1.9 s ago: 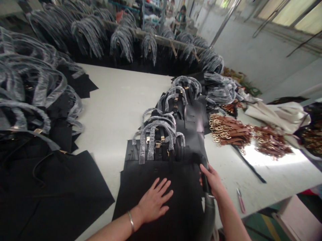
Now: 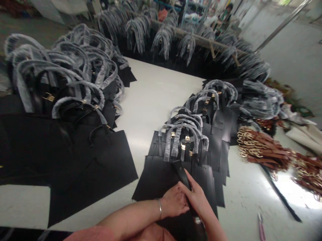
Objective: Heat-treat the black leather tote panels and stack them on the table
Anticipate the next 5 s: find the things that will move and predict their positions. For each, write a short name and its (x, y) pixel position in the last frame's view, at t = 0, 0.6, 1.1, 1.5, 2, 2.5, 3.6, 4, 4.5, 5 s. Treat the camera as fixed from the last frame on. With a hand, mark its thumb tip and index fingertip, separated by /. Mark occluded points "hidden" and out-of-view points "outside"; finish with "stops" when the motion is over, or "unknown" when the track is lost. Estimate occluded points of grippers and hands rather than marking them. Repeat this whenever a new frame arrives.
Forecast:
black nozzle tool with hose: (184, 177) (182, 179) (180, 181) (179, 175) (173, 177) (163, 175) (171, 171) (163, 168) (196, 184) (198, 192)
left hand: (190, 207)/(192, 198) (166, 160)/(163, 158) (166, 153)/(166, 156) (166, 153)/(166, 157) (156, 164)/(154, 159) (156, 168)/(157, 166) (157, 168)/(155, 160) (154, 169)/(156, 164) (185, 154)/(186, 151) (173, 146)/(178, 145)
right hand: (180, 182)/(183, 169) (179, 186)/(184, 174) (176, 190)/(181, 176) (175, 182)/(179, 169) (171, 184)/(175, 171) (159, 179)/(161, 165) (166, 174)/(170, 161) (160, 175)/(163, 161) (191, 190)/(198, 179) (194, 198)/(200, 186)

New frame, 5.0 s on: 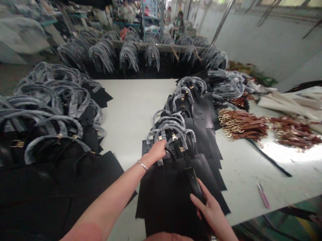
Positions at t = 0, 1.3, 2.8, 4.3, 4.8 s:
black nozzle tool with hose: (195, 185) (182, 189) (185, 195) outside (235, 225)
black leather tote panel with handle: (176, 199) (177, 204) (176, 205) (181, 203) (173, 213)
left hand: (162, 150)/(167, 147) (168, 174)/(168, 176) (173, 187)/(174, 184) (163, 172)/(158, 169) (131, 150)/(139, 136)
right hand: (192, 194)/(196, 179) (179, 195)/(179, 179) (183, 202)/(183, 184) outside/(234, 228) unknown

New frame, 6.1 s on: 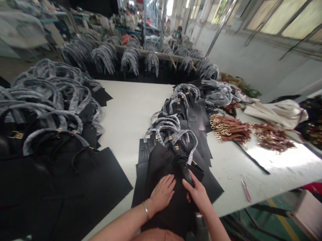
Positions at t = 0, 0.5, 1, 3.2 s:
black nozzle tool with hose: (185, 173) (182, 168) (179, 163) hidden

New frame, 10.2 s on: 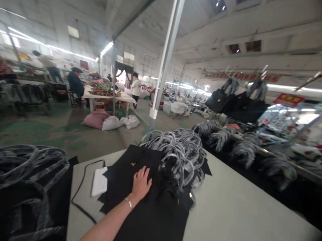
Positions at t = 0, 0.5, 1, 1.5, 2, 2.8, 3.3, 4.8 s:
black leather tote panel with handle: (133, 177) (128, 183) (128, 188) (144, 210) (149, 216) stops
left hand: (149, 178)/(149, 168) (147, 196)/(146, 184) (144, 191)/(144, 185) (154, 227)/(151, 218) unknown

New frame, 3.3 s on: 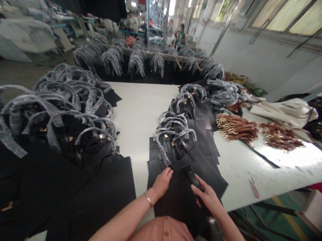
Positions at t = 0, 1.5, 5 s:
black nozzle tool with hose: (194, 181) (185, 185) (190, 171)
left hand: (169, 176)/(173, 173) (170, 189)/(175, 185) (166, 194)/(174, 182)
right hand: (192, 184)/(193, 174) (183, 189)/(182, 178) (184, 164)/(184, 159)

